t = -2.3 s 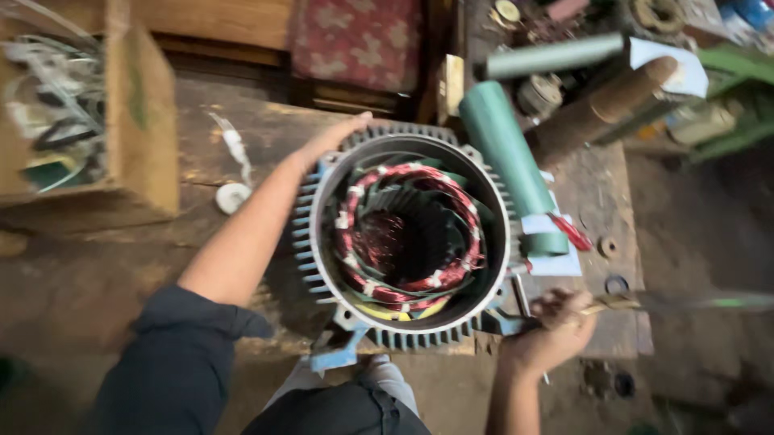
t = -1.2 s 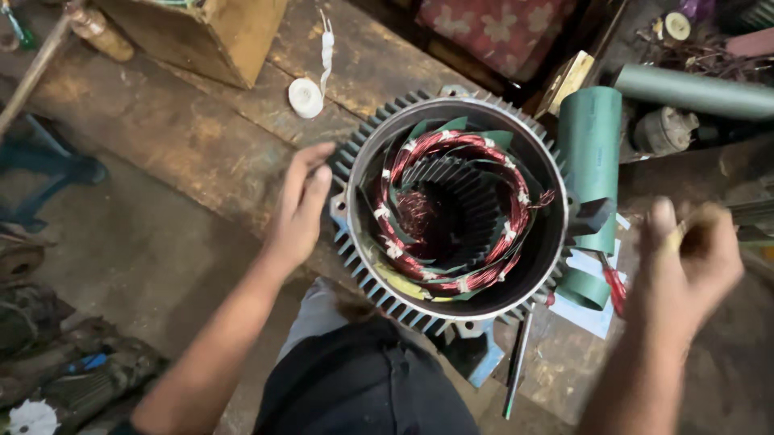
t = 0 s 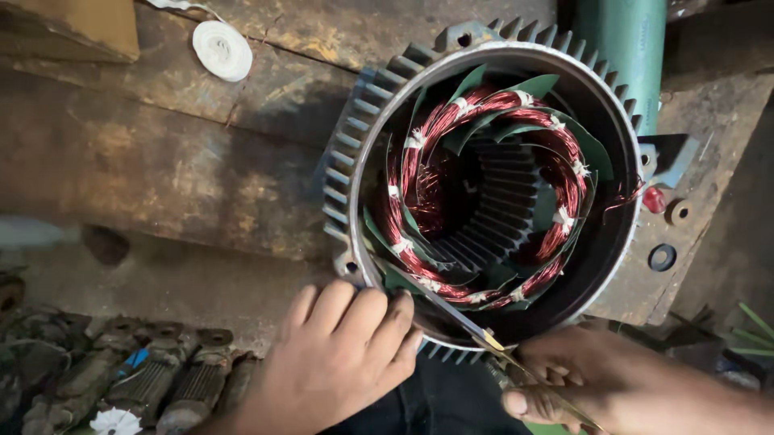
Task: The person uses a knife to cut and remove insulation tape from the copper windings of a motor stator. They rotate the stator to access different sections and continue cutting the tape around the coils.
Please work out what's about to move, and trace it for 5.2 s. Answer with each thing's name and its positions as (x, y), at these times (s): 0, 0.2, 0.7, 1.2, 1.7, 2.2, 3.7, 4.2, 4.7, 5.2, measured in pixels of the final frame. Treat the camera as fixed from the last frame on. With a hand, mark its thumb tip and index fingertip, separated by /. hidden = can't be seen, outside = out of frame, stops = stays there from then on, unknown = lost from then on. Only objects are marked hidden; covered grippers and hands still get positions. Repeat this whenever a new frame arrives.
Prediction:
large brass-handled scissors: (486, 338) (487, 346) (466, 340) (523, 372) (490, 393) (435, 353) (450, 400) (452, 371) (411, 310) (431, 378)
left hand: (413, 335)/(402, 300) (413, 337)/(405, 299) (414, 336)/(405, 293) (393, 335)/(385, 298) (381, 286)/(376, 249) (381, 291)/(376, 264) (385, 349)/(385, 336) (375, 281)/(371, 241) (374, 280)/(373, 250) (367, 303)/(372, 276)
right hand: (508, 401)/(563, 414) (510, 411)/(553, 423) (477, 402)/(519, 418) (556, 419)/(581, 421) outside (453, 406)/(454, 427) outside (478, 424)/(481, 414) (421, 345)/(430, 408) outside

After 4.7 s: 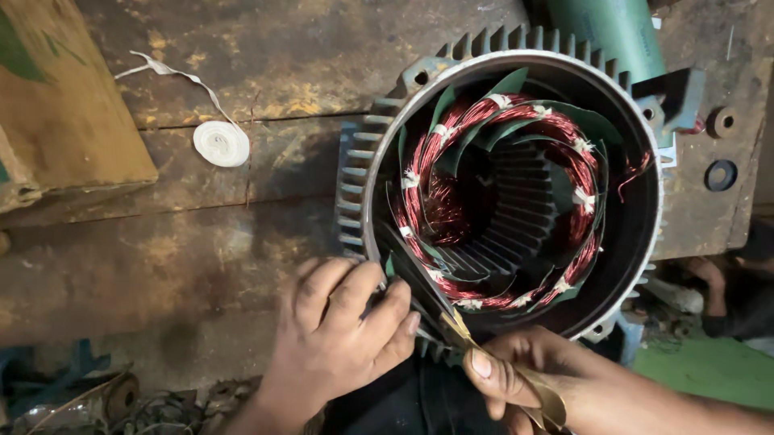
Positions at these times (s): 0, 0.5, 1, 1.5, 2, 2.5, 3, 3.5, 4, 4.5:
finned motor stator with copper windings: (512, 199) (512, 199) (512, 199) (512, 199) (494, 193) (482, 203) (517, 219) (553, 233) stops
large brass-handled scissors: (457, 326) (501, 377) (603, 373) (663, 316) (740, 290) (761, 314) outside (664, 337) (585, 348) (560, 373)
left hand: (411, 313)/(401, 287) (412, 337)/(408, 312) (427, 298)/(422, 295) (402, 295)/(407, 291) outside/(470, 4) (395, 39)/(423, 22) (341, 190)/(351, 152) (477, 360)/(458, 330) (483, 354)/(470, 331) (492, 366)/(476, 346)
right hand: (475, 361)/(504, 414) outside (652, 426)/(643, 404) (616, 364)/(634, 356) (661, 297)/(656, 291) (684, 297)/(673, 288) outside/(772, 152) (712, 379)/(742, 357) (654, 382)/(662, 375) (606, 428)/(646, 433)

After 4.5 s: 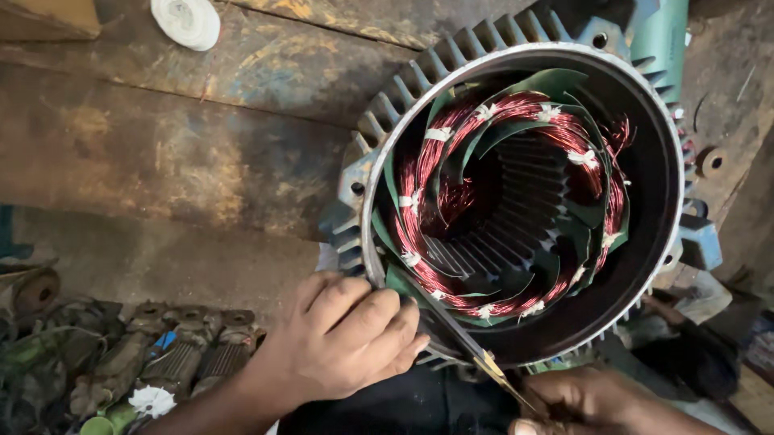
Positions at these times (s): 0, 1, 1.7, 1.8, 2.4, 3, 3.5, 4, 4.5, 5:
finned motor stator with copper windings: (522, 205) (522, 205) (522, 205) (522, 205) (522, 205) (522, 205) (522, 205) (522, 205) (522, 205) (494, 215)
large brass-handled scissors: (487, 364) (464, 344) (489, 368) (504, 375) (425, 342) (401, 352) (403, 333) (406, 319) outside (677, 354)
left hand: (421, 335)/(410, 310) (418, 332)/(411, 299) (421, 335)/(411, 305) (427, 342)/(416, 312) (394, 299)/(388, 259) (391, 294)/(388, 255) (389, 289)/(387, 252) (390, 286)/(387, 257) (362, 228)/(361, 187) outside/(638, 14)
right hand: (515, 425)/outside (479, 406)/(521, 431) outside outside (436, 395)/outside (392, 412)/outside (391, 404)/outside (388, 373)/(422, 425) outside (624, 334)/(624, 310)

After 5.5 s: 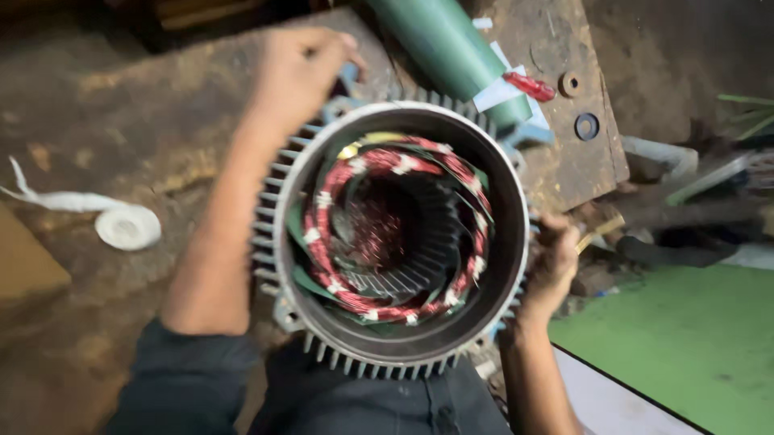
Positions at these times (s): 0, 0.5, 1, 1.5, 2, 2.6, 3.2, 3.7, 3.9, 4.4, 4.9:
finned motor stator with copper windings: (400, 234) (354, 192) (337, 202) stops
large brass-handled scissors: (613, 225) (533, 57) (567, 136) (505, 300) (413, 338) (384, 349) (371, 346) (357, 350) (355, 348) (426, 387) (321, 354)
left hand: (346, 40)/(354, 61) (119, 53)/(145, 56) (391, 220)/(356, 161) (278, 339)/(254, 311) (290, 335)/(261, 299) (286, 343)/(270, 318) (286, 338)/(272, 316) (281, 333)/(271, 312) (282, 332)/(271, 308) (247, 317)/(233, 290) (258, 310)/(245, 287)
right hand: (574, 231)/(543, 219) (508, 108)/(489, 108) (566, 198)/(541, 186) (559, 317)/(553, 312) (451, 382)/(496, 374) (408, 403)/(461, 405) (392, 405)/(441, 410) (367, 409)/(426, 415) (375, 415)/(430, 421) outside (328, 404)/outside

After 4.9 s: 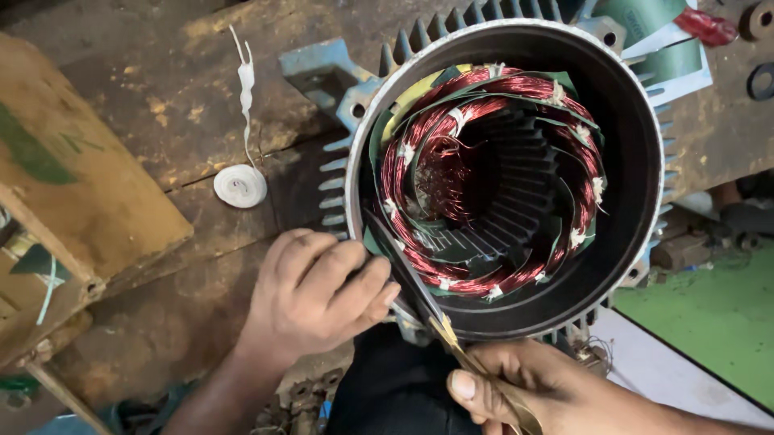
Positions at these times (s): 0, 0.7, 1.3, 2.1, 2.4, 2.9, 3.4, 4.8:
finned motor stator with copper windings: (504, 181) (504, 181) (504, 181) (491, 187) (485, 184) (483, 183) (501, 143) (512, 168)
large brass-handled scissors: (444, 329) (426, 318) (500, 387) (759, 216) (766, 262) (773, 195) outside (668, 251)
left hand: (391, 284)/(382, 262) (389, 277)/(379, 257) (400, 329)/(380, 318) (275, 16)/(331, 23) (252, 6)/(302, 18) (225, 80)/(268, 76) (332, 293)/(326, 256) (464, 308)/(436, 283)
right hand: (458, 382)/(497, 418) (422, 370)/(465, 404) (565, 432)/(555, 408) (674, 236)/(669, 217) (667, 259)/(661, 224) (667, 205)/(658, 172) outside (694, 319)/(667, 314)

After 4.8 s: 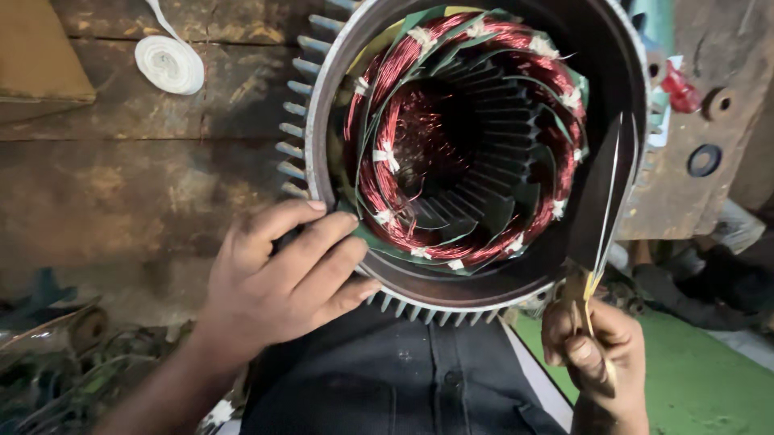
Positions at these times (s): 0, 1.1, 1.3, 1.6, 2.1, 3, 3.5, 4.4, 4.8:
large brass-handled scissors: (583, 283) (600, 294) (594, 292) (583, 282) (576, 281) (514, 360) (509, 387) (458, 388) (412, 344)
left hand: (375, 276)/(355, 240) (385, 295)/(381, 256) (398, 318)/(392, 262) (390, 311)/(384, 263) (367, 294)/(371, 257) (368, 279)/(373, 246) (365, 279)/(368, 254) (365, 279)/(358, 251) (355, 285)/(354, 257)
right hand: (582, 350)/(561, 341) (578, 350)/(563, 352) (572, 354)/(561, 350) (562, 339)/(549, 338) (553, 337)/(546, 339) (522, 434)/(559, 420) outside outside (444, 395)/(455, 418)

